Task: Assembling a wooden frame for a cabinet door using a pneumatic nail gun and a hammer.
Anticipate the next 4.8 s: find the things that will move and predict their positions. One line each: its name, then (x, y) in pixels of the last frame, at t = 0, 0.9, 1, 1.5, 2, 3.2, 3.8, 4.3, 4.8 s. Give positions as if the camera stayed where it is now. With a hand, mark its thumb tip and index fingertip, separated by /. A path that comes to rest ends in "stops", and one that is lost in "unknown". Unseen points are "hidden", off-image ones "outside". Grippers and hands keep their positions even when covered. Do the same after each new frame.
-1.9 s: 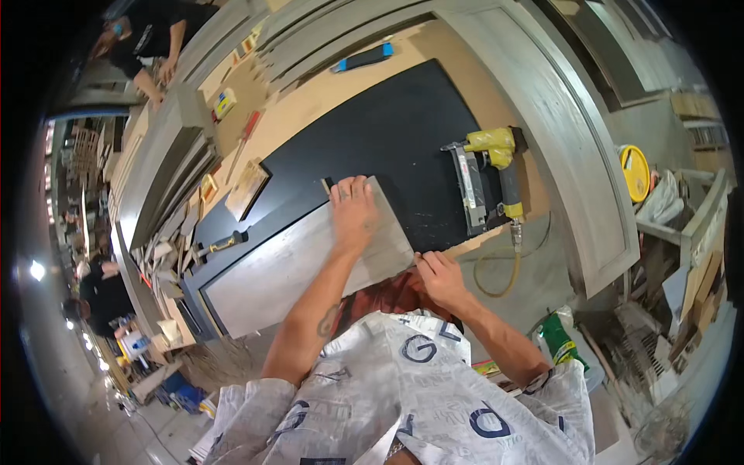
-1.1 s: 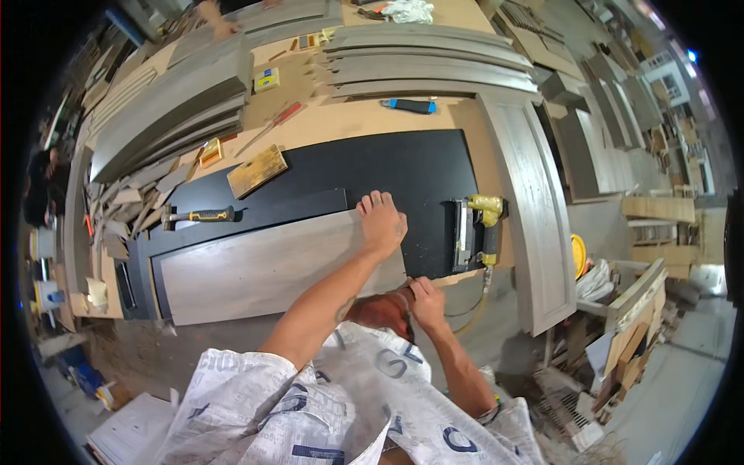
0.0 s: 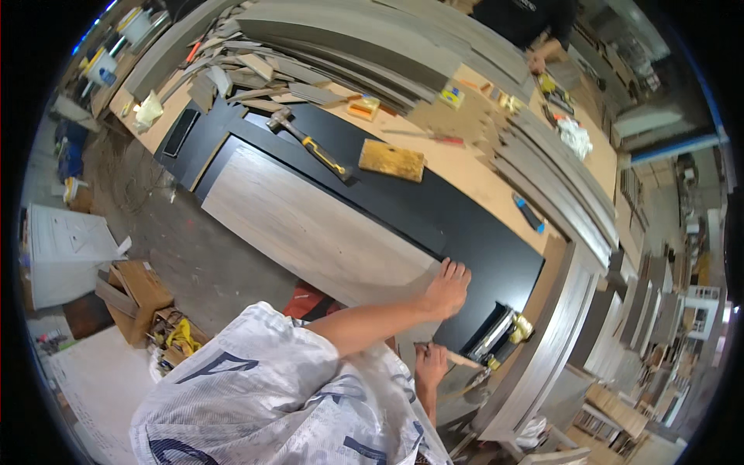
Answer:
light grey wood-grain panel: (322, 236) (294, 227) (294, 227) (296, 224) (295, 215) (336, 237) (338, 237) (332, 243) (332, 244)
left hand: (462, 295)/(465, 274) (223, 210)/(222, 219) (226, 210)/(227, 219) (227, 207)/(230, 219) (233, 204)/(226, 193) (242, 159)/(233, 162) (246, 155)/(235, 162) (239, 175)/(227, 178) (231, 198)/(221, 198)
right hand: (421, 347)/(429, 344) (261, 156)/(269, 143) (263, 155)/(271, 143) (262, 153)/(270, 143) (336, 201)/(344, 190) (444, 293)/(455, 294) (445, 292)/(457, 296) (438, 306)/(447, 314) (431, 331)/(440, 338)

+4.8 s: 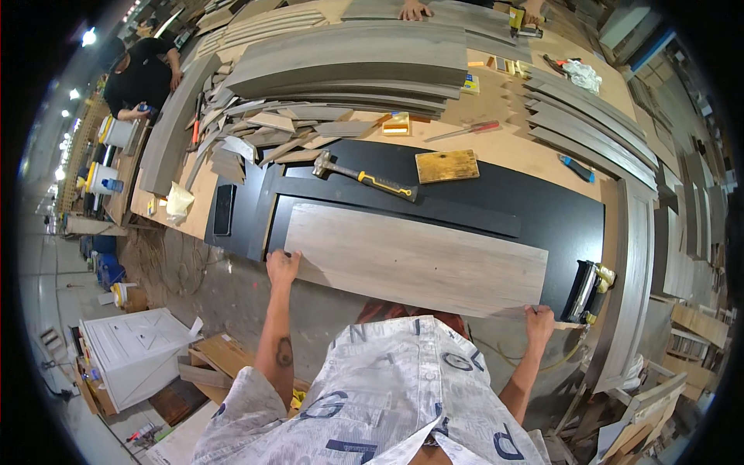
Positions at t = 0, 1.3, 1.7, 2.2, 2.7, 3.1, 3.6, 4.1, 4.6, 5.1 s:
light grey wood-grain panel: (415, 262) (415, 252) (404, 249) (395, 242) (394, 242) (395, 246) (398, 245) (406, 248) stops
left hand: (299, 253)/(288, 257) (319, 205)/(301, 201) (517, 264)/(526, 243) (525, 259)/(531, 235) (524, 259)/(530, 237) (527, 259)/(532, 238) (529, 261)/(533, 239) (535, 263)/(533, 239) (306, 274)/(291, 282) (302, 269)/(306, 275)
right hand: (528, 308)/(537, 311) (528, 270)/(541, 269) (510, 322)/(530, 307) (510, 324)/(524, 311) (504, 327)/(525, 309) (515, 325)/(527, 311) (516, 325)/(528, 311) (519, 326)/(532, 312) (357, 233)/(362, 208) (311, 210)/(317, 191)

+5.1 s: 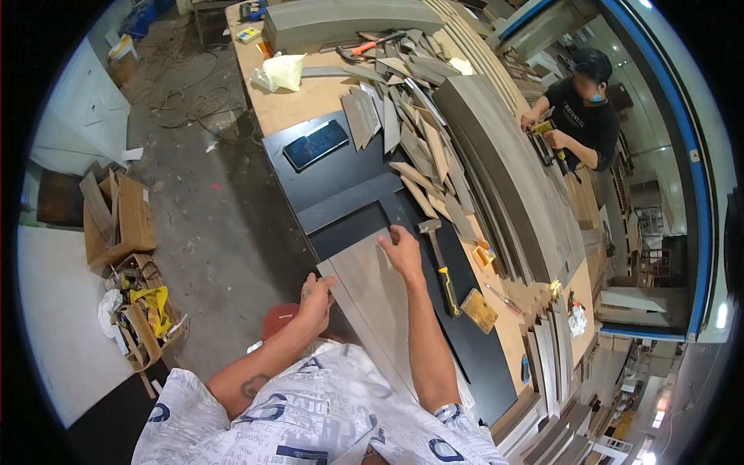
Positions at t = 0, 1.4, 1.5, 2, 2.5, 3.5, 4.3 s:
light grey wood-grain panel: (386, 316) (380, 330) (381, 329) (389, 331) (395, 334) (407, 354) (407, 354)
left hand: (334, 278)/(315, 273) (339, 225)/(332, 202) (342, 222)/(335, 200) (349, 222)/(337, 197) (353, 224)/(339, 200) (406, 366)/(402, 361) (395, 364)/(390, 362)
right hand: (380, 238)/(393, 227) (450, 412)/(454, 414) (450, 409)/(455, 411) (448, 406)/(454, 409) (448, 407)/(455, 409) (469, 444)/(467, 445) (458, 438)/(452, 442)

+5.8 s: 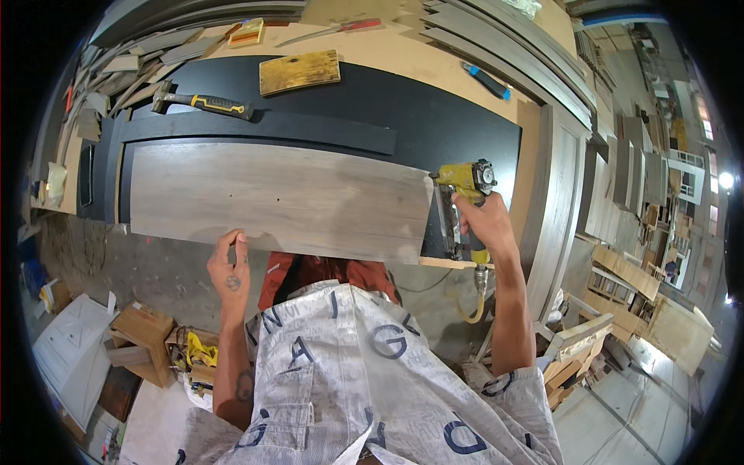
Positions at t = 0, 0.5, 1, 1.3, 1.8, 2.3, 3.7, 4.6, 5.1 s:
yellow pneumatic nail gun: (464, 200) (470, 233) (439, 291) (439, 291) (438, 291) (444, 288) (369, 284) (391, 213) (392, 182)
right hand: (456, 196)/(462, 218) (462, 234)/(467, 250) (432, 293)/(433, 296) (431, 292)/(434, 299) (429, 293)/(432, 301) (435, 290)/(436, 297) (357, 289)/(363, 299) (378, 212)/(382, 229) (381, 171)/(384, 190)

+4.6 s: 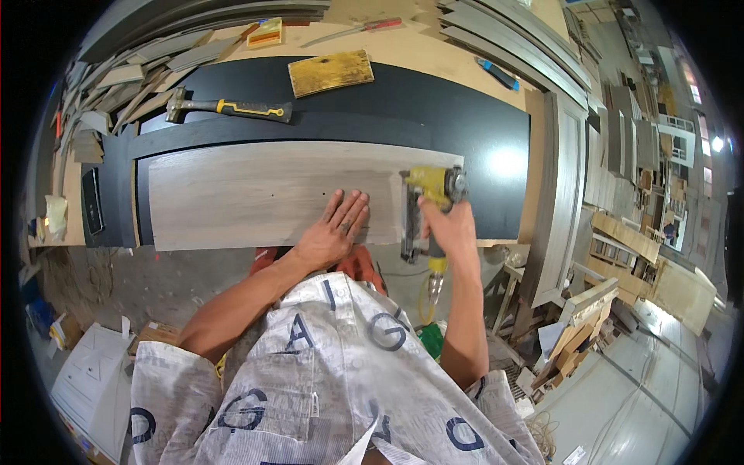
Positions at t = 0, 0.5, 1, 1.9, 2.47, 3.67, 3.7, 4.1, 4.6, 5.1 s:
yellow pneumatic nail gun: (432, 203) (432, 175) (436, 174) (339, 163) (341, 255) (251, 267) (252, 268) (243, 265) (241, 160) (194, 200)
left hand: (351, 240)/(361, 206) (358, 245)/(366, 207) (341, 247)/(351, 210) (287, 250)/(282, 205) (279, 242)/(277, 202) (204, 245)/(203, 209) (204, 244)/(203, 210) (204, 244)/(204, 210) (174, 255)/(165, 244) (207, 233)/(214, 244)
right hand: (421, 203)/(425, 218) (422, 166)/(424, 183) (426, 167)/(431, 183) (325, 160)/(337, 175) (329, 270)/(342, 275) (238, 279)/(260, 282) (238, 279)/(260, 283) (232, 275)/(250, 269) (230, 158)/(245, 171) (188, 214)/(203, 203)

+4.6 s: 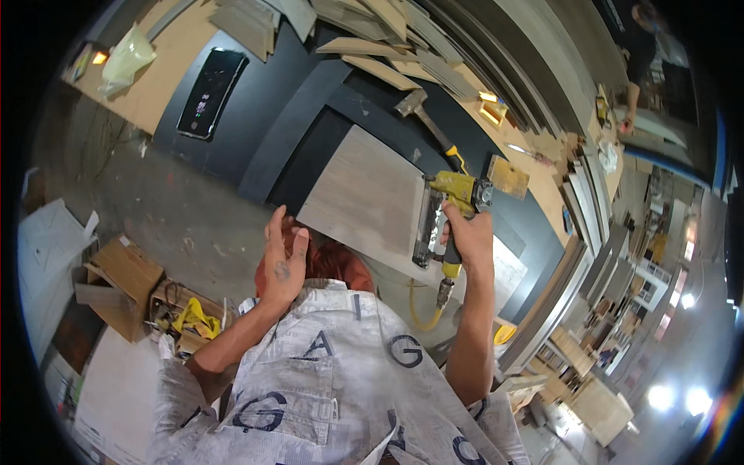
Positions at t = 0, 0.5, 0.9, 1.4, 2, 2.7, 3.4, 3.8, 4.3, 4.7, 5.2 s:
yellow pneumatic nail gun: (451, 212) (407, 219) (353, 223) (359, 229) (355, 232) (352, 220) (401, 170) (391, 182) (373, 195) (369, 199) (402, 151)
left hand: (305, 233)/(287, 210) (344, 229)/(339, 240) (345, 232)/(342, 232) (348, 232)/(340, 225) (353, 236)/(341, 226) (350, 247)/(322, 223) (322, 231)/(302, 201) (312, 211)/(305, 178) (311, 212)/(309, 178) (322, 207)/(318, 166) (333, 203)/(327, 163)
right hand: (445, 203)/(444, 218) (397, 228)/(406, 223) (347, 244)/(357, 233) (354, 250)/(363, 239) (351, 256)/(361, 242) (346, 243)/(352, 231) (389, 178)/(402, 181) (373, 194)/(391, 193) (361, 211)/(376, 207) (356, 218)/(376, 206) (385, 159)/(403, 168)

